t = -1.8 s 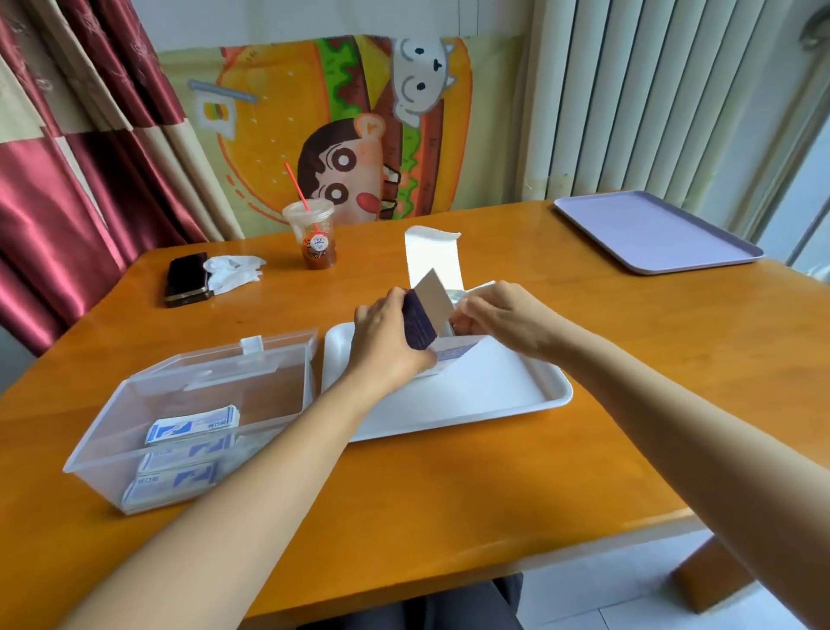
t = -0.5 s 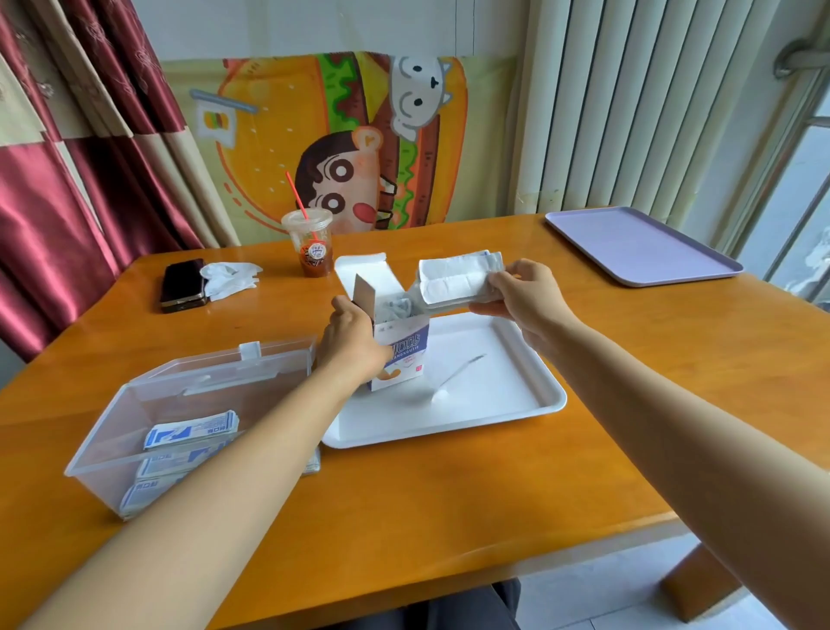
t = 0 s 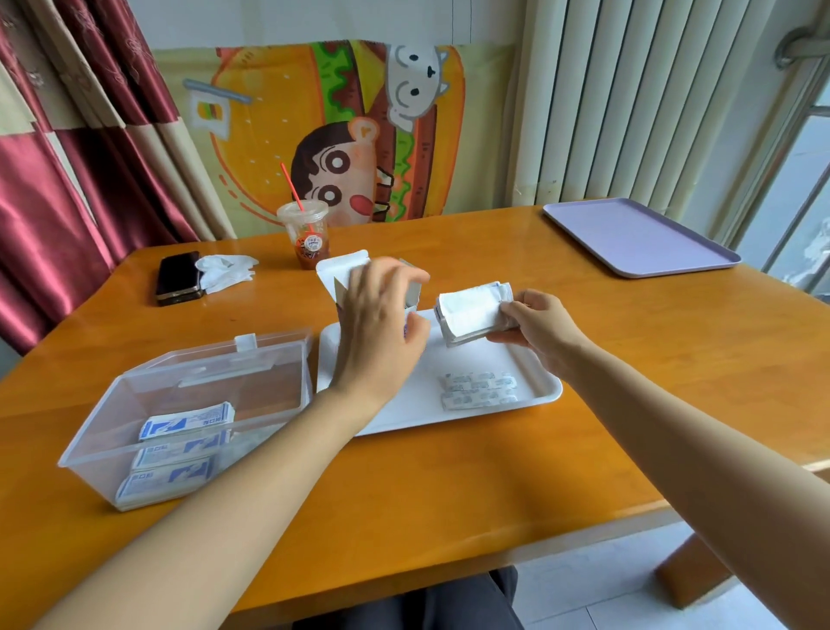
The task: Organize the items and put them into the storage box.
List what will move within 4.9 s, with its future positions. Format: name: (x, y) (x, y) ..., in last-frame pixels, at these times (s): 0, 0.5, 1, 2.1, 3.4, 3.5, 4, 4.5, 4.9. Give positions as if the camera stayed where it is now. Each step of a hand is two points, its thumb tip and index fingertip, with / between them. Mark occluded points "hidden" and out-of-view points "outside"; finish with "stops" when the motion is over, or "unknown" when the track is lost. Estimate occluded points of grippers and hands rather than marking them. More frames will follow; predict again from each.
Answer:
thick stack of assorted wrapped bandages: (473, 312) (489, 328) (480, 336) (408, 351) stops
small bunch of pale wrapped bandages: hidden hidden hidden (451, 359) (451, 328) (452, 328) (454, 329) (438, 341) (416, 357)
left hand: (410, 313)/(415, 269) (450, 353)/(455, 334) (471, 387)/(448, 347) (453, 368)/(433, 339) (446, 344)/(449, 345) (439, 344)/(449, 342) (432, 342)/(435, 341) (427, 319)/(434, 327) (406, 363)/(388, 328)
right hand: (503, 309)/(502, 313) (495, 330)/(488, 333) (470, 371)/(465, 340) (455, 337)/(462, 346) (453, 337)/(443, 329) (452, 336)/(440, 333) (472, 320)/(464, 314) (438, 357)/(450, 366) (426, 359)/(426, 361)

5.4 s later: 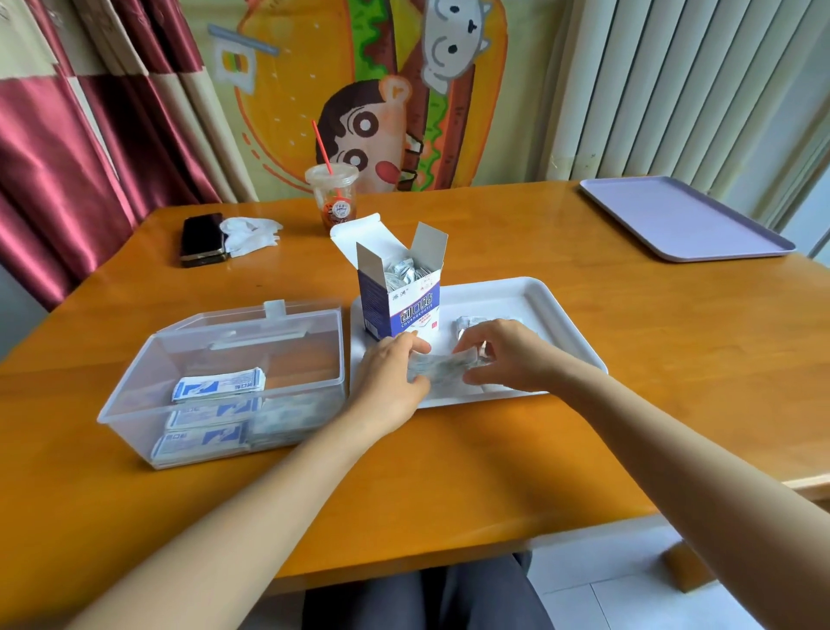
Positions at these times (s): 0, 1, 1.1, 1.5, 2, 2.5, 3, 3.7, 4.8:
small bunch of pale wrapped bandages: (442, 368) (439, 371) (440, 369) (442, 369) (451, 319) (292, 326) (304, 375) (308, 385) (297, 406)
left hand: (417, 368)/(425, 340) (413, 360)/(414, 341) (412, 360)/(414, 343) (413, 365)/(416, 345) (418, 320)/(423, 312) (285, 320)/(275, 333) (290, 374)/(286, 381) (312, 379)/(314, 374) (310, 324)/(320, 340)
right hand: (464, 374)/(455, 356) (439, 358)/(438, 347) (444, 370)/(441, 355) (458, 370)/(450, 360) (460, 321)/(460, 325) (312, 328)/(310, 339) (316, 357)/(312, 342) (307, 359)/(310, 348) (333, 336)/(329, 336)

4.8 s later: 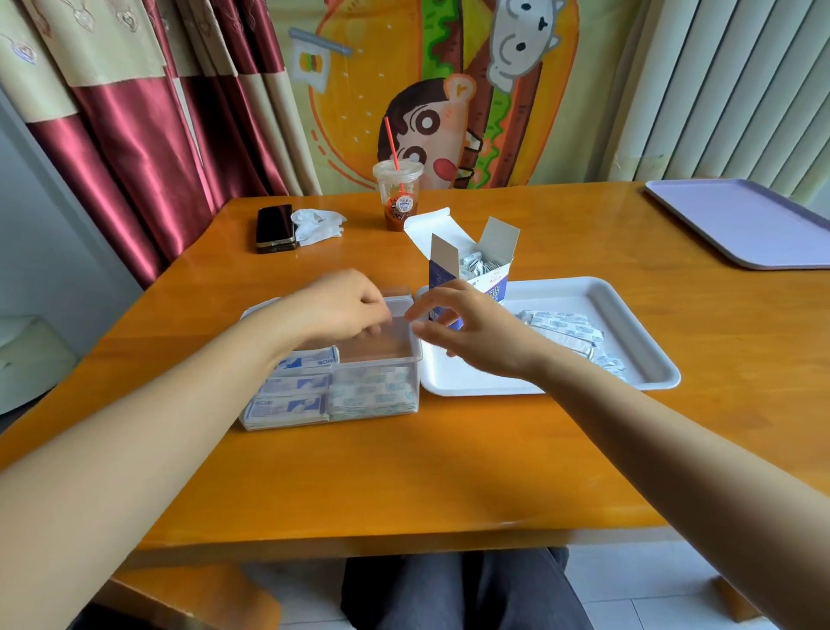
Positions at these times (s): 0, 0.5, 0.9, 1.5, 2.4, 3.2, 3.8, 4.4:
small bunch of pale wrapped bandages: hidden hidden (550, 324) (555, 309) (612, 291) (524, 360) (530, 353) (350, 330)
left hand: (388, 308)/(395, 324) (535, 336)/(543, 324) (524, 332)/(520, 314) (535, 317)/(527, 323) (532, 315)/(535, 326) (500, 356)/(504, 333) (508, 349)/(503, 353) (351, 328)/(349, 346)
right hand: (413, 320)/(407, 320) (562, 321)/(563, 306) (551, 332)/(552, 312) (560, 329)/(571, 337) (604, 308)/(603, 318) (525, 374)/(526, 361) (539, 357)/(544, 354) (406, 314)/(397, 302)

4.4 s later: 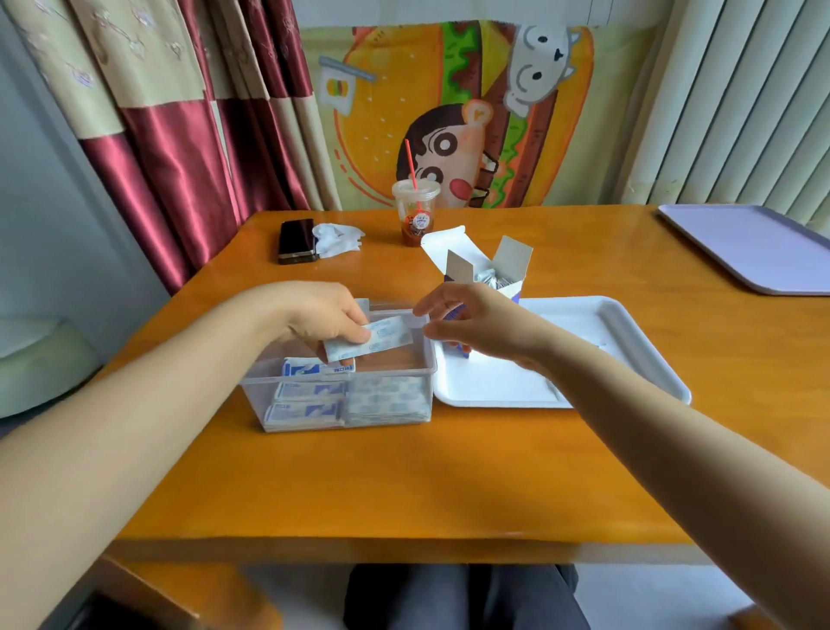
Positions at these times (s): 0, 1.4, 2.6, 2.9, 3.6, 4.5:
small bunch of pale wrapped bandages: (370, 338) (398, 366) stops
single pale wrapped bandage: hidden hidden hidden hidden (559, 352) (569, 314)
left hand: (370, 337)/(366, 354) (392, 362)/(386, 354) (393, 314)/(411, 326) (515, 278)/(539, 289) (547, 360)/(547, 341) (550, 335)/(557, 352)
right hand: (423, 325)/(414, 313) (422, 355)/(412, 351) (424, 351)/(412, 343) (524, 329)/(516, 332) (574, 365)/(577, 360) (588, 311)/(584, 326)

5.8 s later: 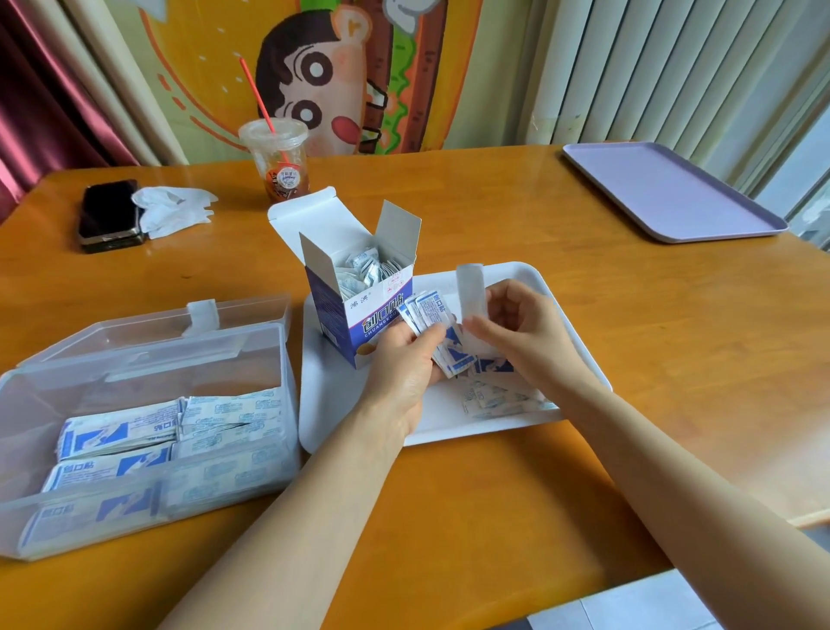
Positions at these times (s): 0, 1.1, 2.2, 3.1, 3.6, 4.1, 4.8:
bunch of blue-printed bandages: (436, 333) (437, 333) (443, 324) (442, 313) (422, 382) (419, 387) (353, 355)
single pale wrapped bandage: (473, 307) (510, 294) hidden hidden (504, 325) stops
left hand: (442, 323)/(456, 308) (437, 327)/(447, 309) (447, 325)/(451, 309) (453, 312)/(453, 319) (390, 370)/(394, 350) (390, 376)/(385, 352) (328, 360)/(315, 375)
right hand: (462, 319)/(477, 315) (518, 290)/(512, 295) (465, 315)/(459, 321) (462, 320)/(471, 347) (413, 385)/(411, 373) (427, 392)/(419, 378) (355, 345)/(361, 360)

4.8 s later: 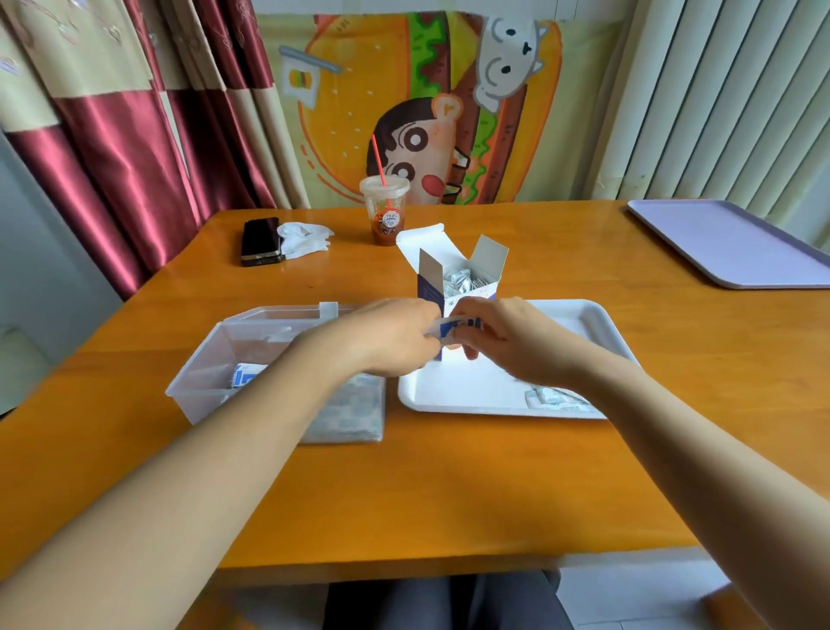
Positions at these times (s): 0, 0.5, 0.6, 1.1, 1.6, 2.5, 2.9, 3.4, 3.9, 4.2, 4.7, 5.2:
clear plastic storage box: (279, 374) (279, 374) (279, 374) (312, 395) (302, 392) stops
bunch of blue-printed bandages: (454, 326) (311, 334) (288, 372) (329, 377) (306, 316) (274, 431) (268, 437) stops
single blue-printed bandage: hidden hidden hidden hidden hidden hidden hidden hidden (571, 372) (571, 372) (588, 359) (600, 347)
left hand: (433, 332)/(424, 342) (265, 355)/(275, 349) (268, 368)/(280, 364) (295, 383)/(272, 381) (271, 298)/(305, 288) (234, 336)/(229, 323) (233, 344)/(236, 337) (235, 338)/(241, 345) (511, 333)/(524, 338) (534, 363)/(534, 343) (553, 366)/(544, 357) (526, 358)/(533, 347)
right hand: (452, 325)/(454, 338) (343, 327)/(343, 341) (319, 356)/(322, 372) (355, 359)/(354, 371) (335, 312)/(338, 332) (294, 395)/(278, 396) (275, 425)/(278, 413) (268, 375)/(264, 382) (547, 348)/(535, 348) (562, 373)/(558, 357) (575, 357)/(575, 350) (586, 344)/(601, 348)

